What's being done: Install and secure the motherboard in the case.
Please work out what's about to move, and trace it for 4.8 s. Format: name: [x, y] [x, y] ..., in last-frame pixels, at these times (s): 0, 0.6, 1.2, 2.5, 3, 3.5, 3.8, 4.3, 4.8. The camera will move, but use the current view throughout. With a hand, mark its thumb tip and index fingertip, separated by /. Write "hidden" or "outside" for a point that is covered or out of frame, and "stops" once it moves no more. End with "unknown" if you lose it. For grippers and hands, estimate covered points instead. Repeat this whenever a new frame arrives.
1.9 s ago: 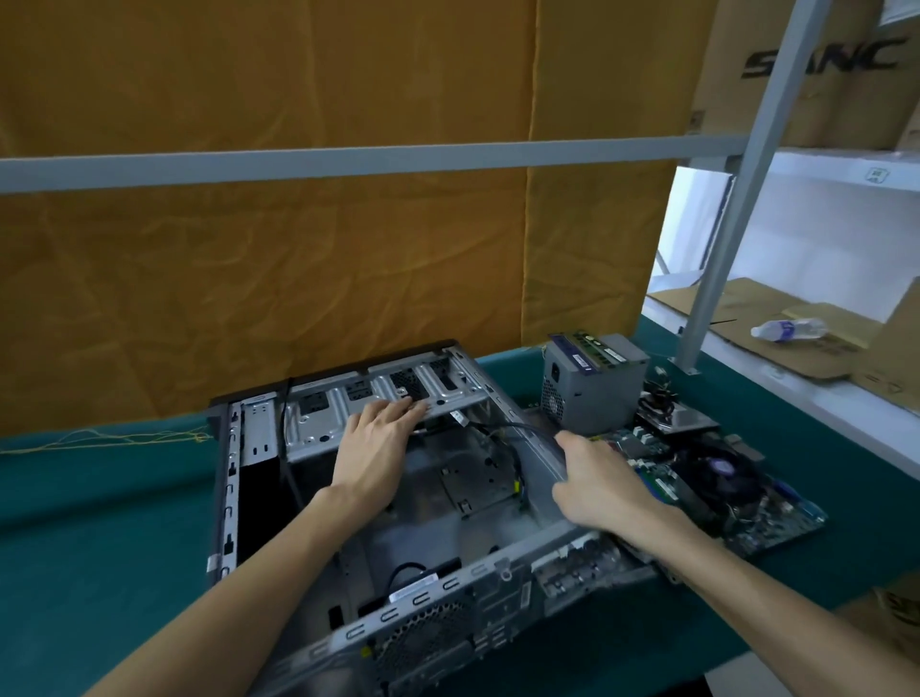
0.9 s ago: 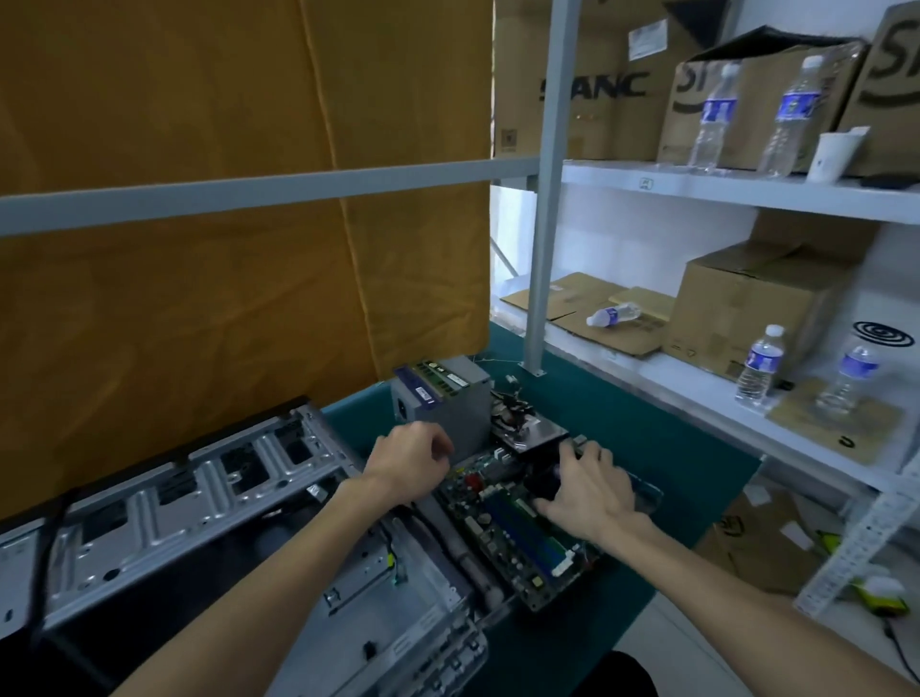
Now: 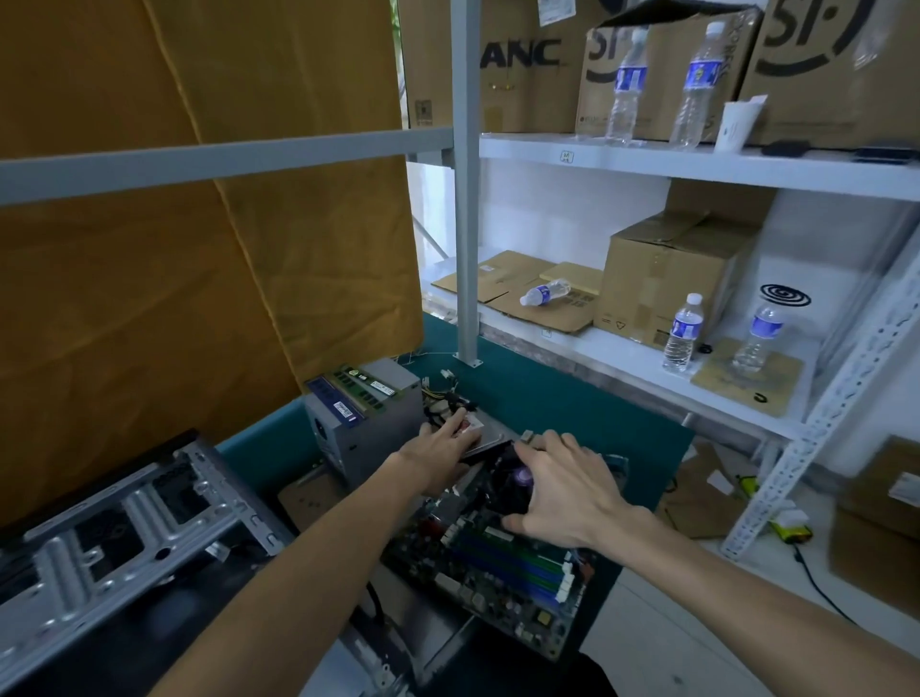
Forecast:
green motherboard with CPU fan: [503, 539] [542, 566] [520, 536] hidden hidden hidden hidden hidden hidden
left hand: [460, 463]/[476, 427] [442, 462]/[459, 443] [457, 429]/[458, 420] outside outside outside/[110, 691] outside outside outside
right hand: [499, 519]/[520, 458] [538, 555]/[557, 482] [533, 511]/[560, 404] outside outside/[120, 644] [261, 674]/outside outside outside [298, 681]/[305, 656]

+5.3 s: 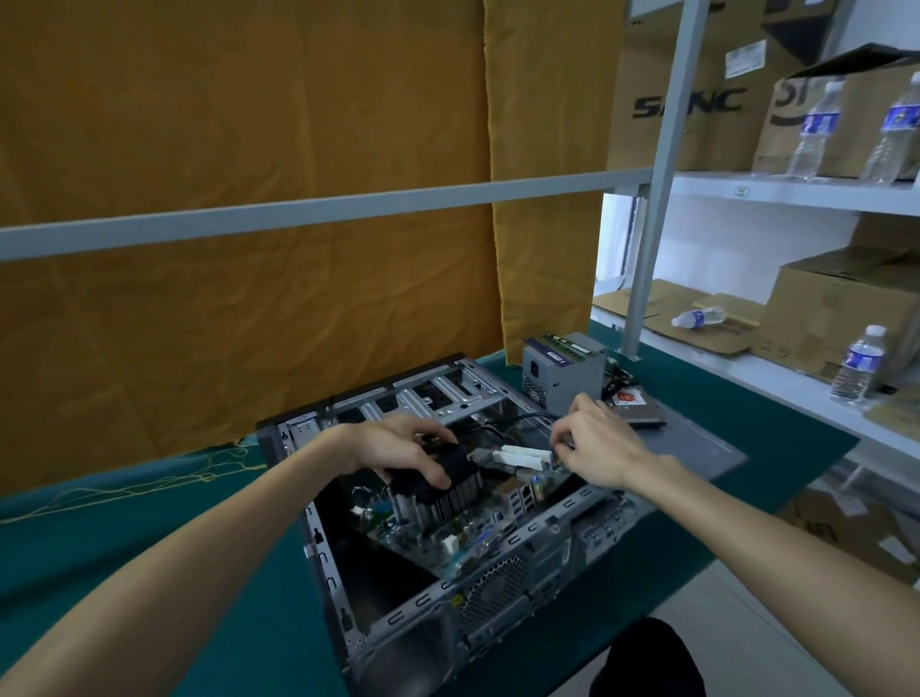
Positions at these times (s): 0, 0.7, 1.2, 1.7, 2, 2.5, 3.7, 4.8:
open metal computer case: [438, 517] [438, 517] [438, 517] [419, 530] [367, 541] [349, 536] stops
green motherboard with CPU fan: [448, 503] [450, 505] [417, 500] [417, 500] [417, 500] [417, 500] [376, 514] [399, 525]
black fan cable with white tag: hidden hidden hidden hidden [468, 577] [468, 577] [464, 579] [457, 559]
left hand: [449, 477]/[460, 443] [447, 497]/[466, 462] [459, 462]/[463, 446] [389, 458]/[427, 415] [354, 506]/[383, 449] [336, 504]/[359, 439] [359, 524]/[393, 480] [402, 561]/[425, 475]
right hand: [557, 442]/[550, 445] [556, 455]/[553, 442] [526, 476]/[544, 492] [595, 456]/[577, 448] [529, 425]/[500, 401] [498, 413]/[474, 397] [467, 575]/[473, 548] [475, 438]/[471, 445]

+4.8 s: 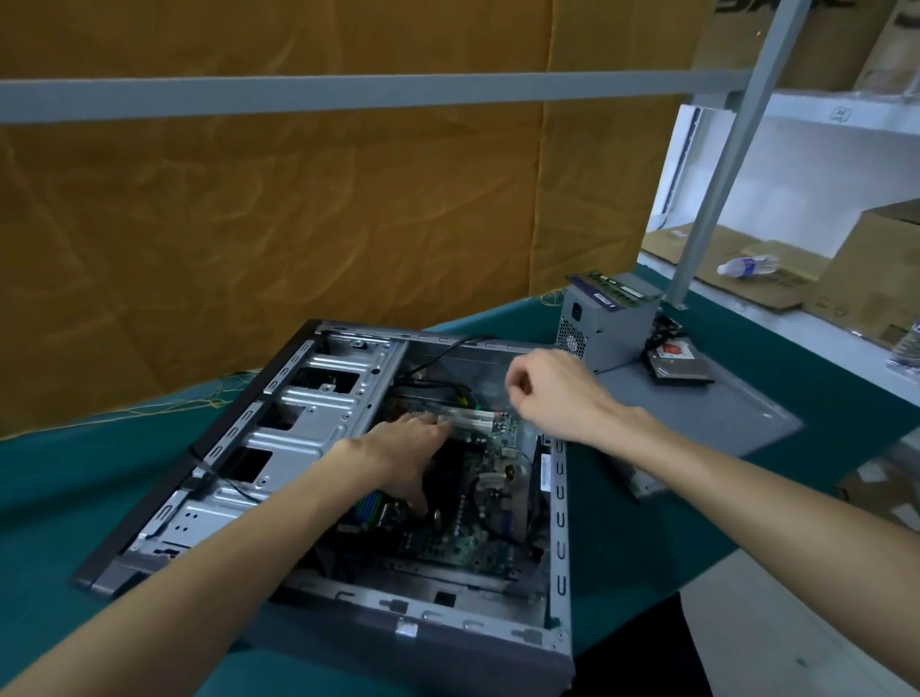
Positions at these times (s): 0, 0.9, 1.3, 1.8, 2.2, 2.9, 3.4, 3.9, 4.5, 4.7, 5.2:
green motherboard with CPU fan: [436, 489] [489, 498] [497, 503] [464, 496] [451, 489] [433, 490] [427, 489] [442, 472] stops
black fan cable with white tag: [486, 514] hidden hidden hidden hidden [487, 510] [509, 503] [514, 486] stops
left hand: [426, 512]/[453, 422] [522, 543]/[535, 484] [520, 535]/[524, 498] [472, 466]/[411, 433] [459, 473]/[402, 422] [463, 472]/[433, 447] [460, 469]/[446, 437] [498, 446]/[485, 433] [489, 450]/[481, 436] [485, 445]/[478, 432] [478, 439]/[470, 412]
right hand: [516, 388]/[510, 396] [572, 463]/[553, 515] [575, 465]/[562, 522] [575, 456]/[554, 519] [551, 366]/[546, 376] [487, 481]/[494, 482] [490, 481]/[479, 452] [506, 456]/[501, 458] [505, 462]/[495, 458] [473, 449]/[513, 455] [479, 441]/[493, 452]

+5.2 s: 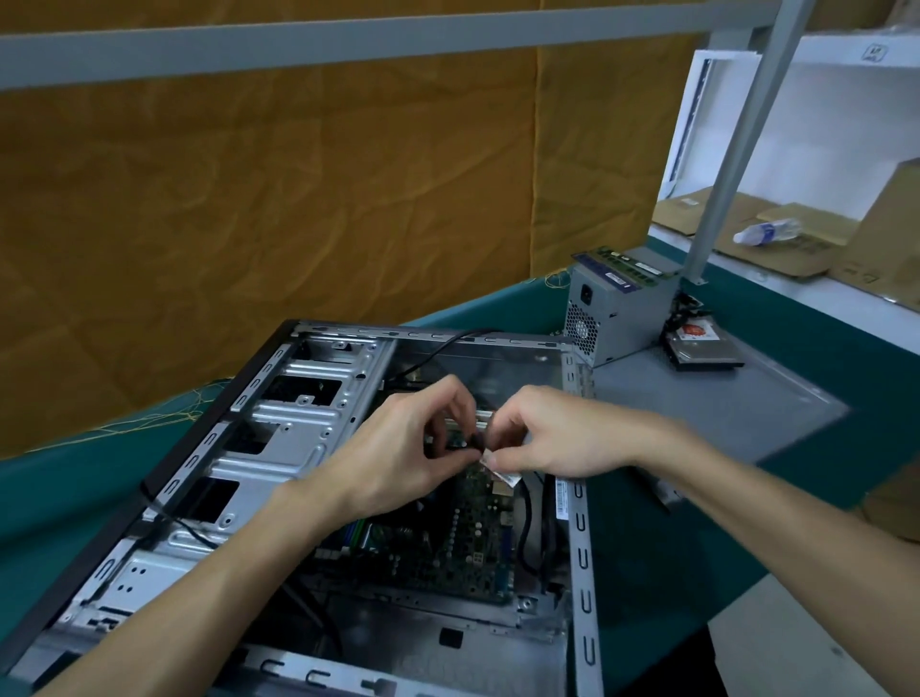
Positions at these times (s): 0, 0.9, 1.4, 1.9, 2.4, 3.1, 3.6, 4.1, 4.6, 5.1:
black fan cable with white tag: [526, 510] [515, 566] [512, 572] [498, 573] [500, 578] [502, 583] stops
left hand: [478, 456]/[467, 426] [478, 504]/[515, 482] [505, 524]/[474, 524] [494, 525]/[496, 523] [484, 538]/[508, 520] [492, 547]/[482, 535] [482, 545]/[478, 540] [484, 537]/[486, 522] [493, 541]/[489, 531] [488, 533]/[487, 520]
right hand: [480, 458]/[497, 469] [519, 380]/[521, 407] [522, 377]/[528, 410] [521, 379]/[528, 412] [521, 378]/[522, 412] stops

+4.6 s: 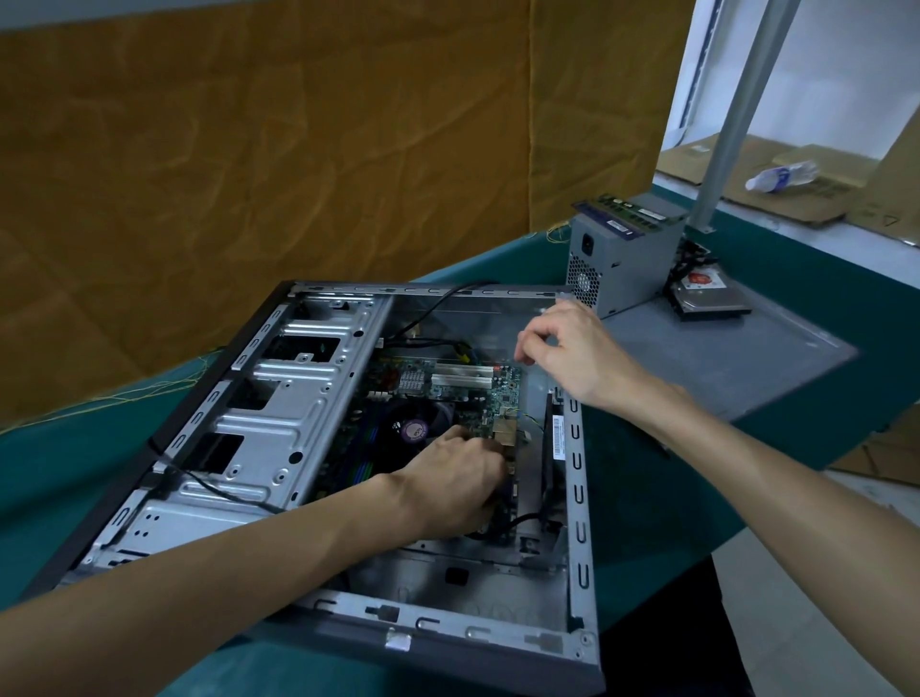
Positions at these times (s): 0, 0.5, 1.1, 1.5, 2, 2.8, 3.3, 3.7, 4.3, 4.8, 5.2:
green motherboard with CPU fan: [428, 446] [428, 446] [428, 446] [428, 446] [428, 446] [428, 446] [428, 446] [428, 454] [441, 457] stops
black fan cable with white tag: [506, 523] [503, 526] [503, 524] [500, 523] [503, 525] [506, 523] [498, 521] [506, 497] stops
left hand: [495, 487]/[491, 478] [490, 480]/[489, 468] [492, 487]/[485, 471] [483, 480]/[485, 466] [495, 481]/[493, 466] [487, 485]/[488, 472] [495, 492]/[491, 477] [476, 440]/[434, 391] [481, 437]/[396, 405] [499, 439]/[414, 396] [498, 438]/[414, 400]
right hand: [521, 329]/[519, 361] [520, 328]/[518, 361] [523, 328]/[518, 360] [522, 327]/[515, 359] [520, 332]/[520, 360] [522, 333]/[526, 358] [522, 333]/[524, 360] [547, 324]/[570, 290] [577, 417]/[565, 407] [567, 419]/[559, 422] [572, 419]/[562, 423]

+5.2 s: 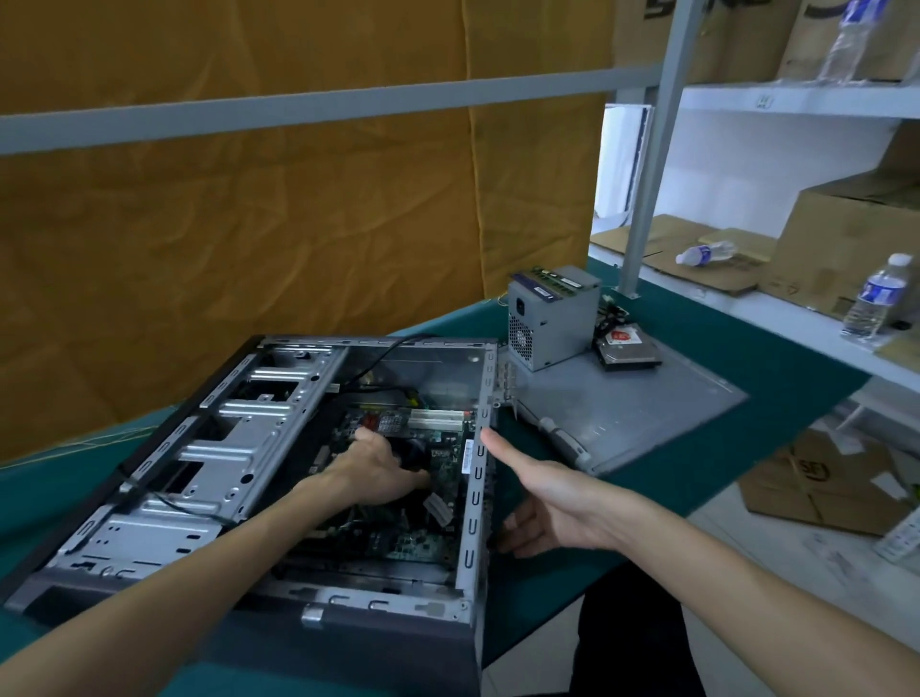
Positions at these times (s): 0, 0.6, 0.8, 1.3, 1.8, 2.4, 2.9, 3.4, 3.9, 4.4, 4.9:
left hand: [433, 469]/[363, 438] [434, 469]/[364, 439] [444, 453]/[375, 439] [425, 380]/[421, 400] [396, 370]/[409, 385] [428, 461]/[392, 431] [426, 458]/[399, 430] [422, 462]/[386, 454] [443, 479]/[409, 432] [438, 476]/[386, 412] [442, 462]/[390, 473]
right hand: [475, 438]/[487, 454] [477, 431]/[483, 459] [480, 424]/[530, 431] [445, 321]/[466, 319] [451, 336]/[462, 344] [465, 434]/[469, 427] [467, 403]/[465, 407] [429, 400]/[437, 410] [459, 344]/[468, 320] [485, 399]/[496, 420] [469, 430]/[468, 454]

